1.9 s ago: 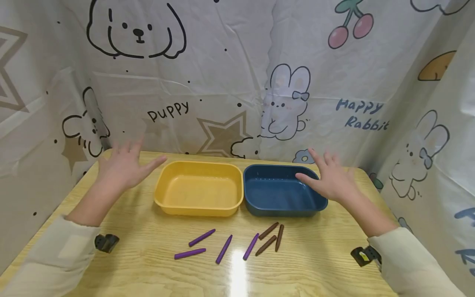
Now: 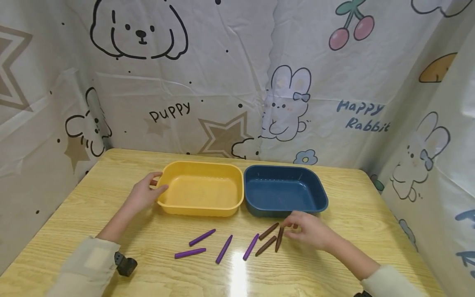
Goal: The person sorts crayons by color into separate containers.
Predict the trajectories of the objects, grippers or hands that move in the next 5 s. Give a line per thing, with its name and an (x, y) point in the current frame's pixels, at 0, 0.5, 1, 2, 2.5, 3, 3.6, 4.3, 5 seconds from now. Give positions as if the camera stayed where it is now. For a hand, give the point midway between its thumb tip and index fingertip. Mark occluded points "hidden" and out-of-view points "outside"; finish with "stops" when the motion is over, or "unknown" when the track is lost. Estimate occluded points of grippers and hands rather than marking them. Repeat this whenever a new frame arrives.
brown crayon: (280, 238) (280, 239) (282, 239) (266, 208) (248, 197) (232, 191) (218, 188) (211, 199) (211, 199)
right hand: (282, 229) (279, 234) (281, 238) (262, 210) (248, 199) (233, 192) (221, 190) (215, 185) (229, 186)

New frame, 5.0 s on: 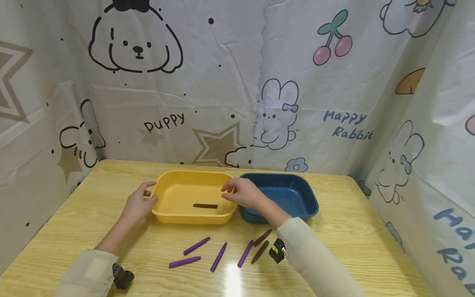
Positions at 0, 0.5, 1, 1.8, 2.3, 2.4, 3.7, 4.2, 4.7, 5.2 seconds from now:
brown crayon: (260, 252) (260, 252) (260, 252) (260, 252) (260, 252) (260, 252) (258, 253) (258, 238) (253, 223) (249, 211)
right hand: (223, 193) (225, 197) (229, 201) (243, 229) (260, 242) (261, 243) (258, 250) (258, 238) (255, 223) (249, 212)

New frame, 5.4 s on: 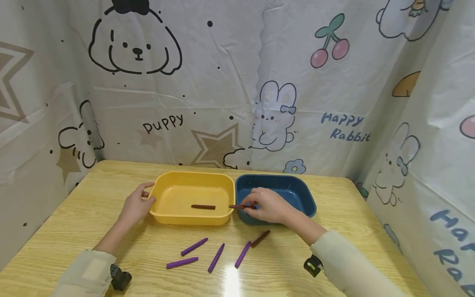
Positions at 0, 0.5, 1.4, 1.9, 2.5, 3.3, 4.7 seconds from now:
brown crayon: (242, 206) (231, 195) (214, 191) (209, 192) (212, 202) stops
right hand: (243, 209) (232, 197) (216, 192) (211, 193) (214, 190) (226, 198) (253, 226)

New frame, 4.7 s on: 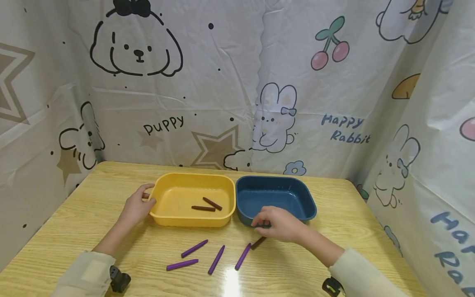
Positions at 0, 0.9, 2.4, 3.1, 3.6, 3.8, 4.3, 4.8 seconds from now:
brown crayon: (260, 241) (261, 240) (264, 243) (261, 226) (250, 212) (245, 207) (235, 200) (225, 193)
right hand: (254, 228) (260, 238) (262, 242) (258, 226) (245, 213) (243, 208) (234, 201) (224, 194)

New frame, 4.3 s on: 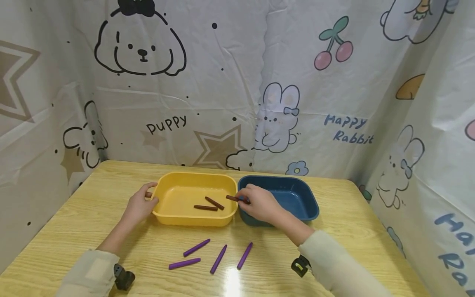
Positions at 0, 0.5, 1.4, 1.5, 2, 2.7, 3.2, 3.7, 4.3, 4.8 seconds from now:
brown crayon: (237, 200) (228, 193) (218, 186) (219, 187) (220, 201) stops
right hand: (237, 200) (226, 194) (218, 188) (218, 188) (218, 185) (235, 179) (259, 179) (280, 181) (303, 185) (309, 190)

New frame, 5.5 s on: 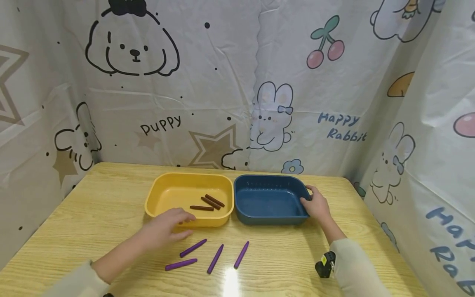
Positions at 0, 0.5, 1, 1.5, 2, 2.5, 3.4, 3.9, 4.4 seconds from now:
purple crayon: (193, 247) (193, 247) (195, 245) (195, 241) (202, 227) (212, 202) (237, 182) (245, 184) (248, 186)
left hand: (194, 225) (201, 240) (201, 243) (201, 239) (206, 226) (216, 203) (238, 184) (245, 185) (249, 186)

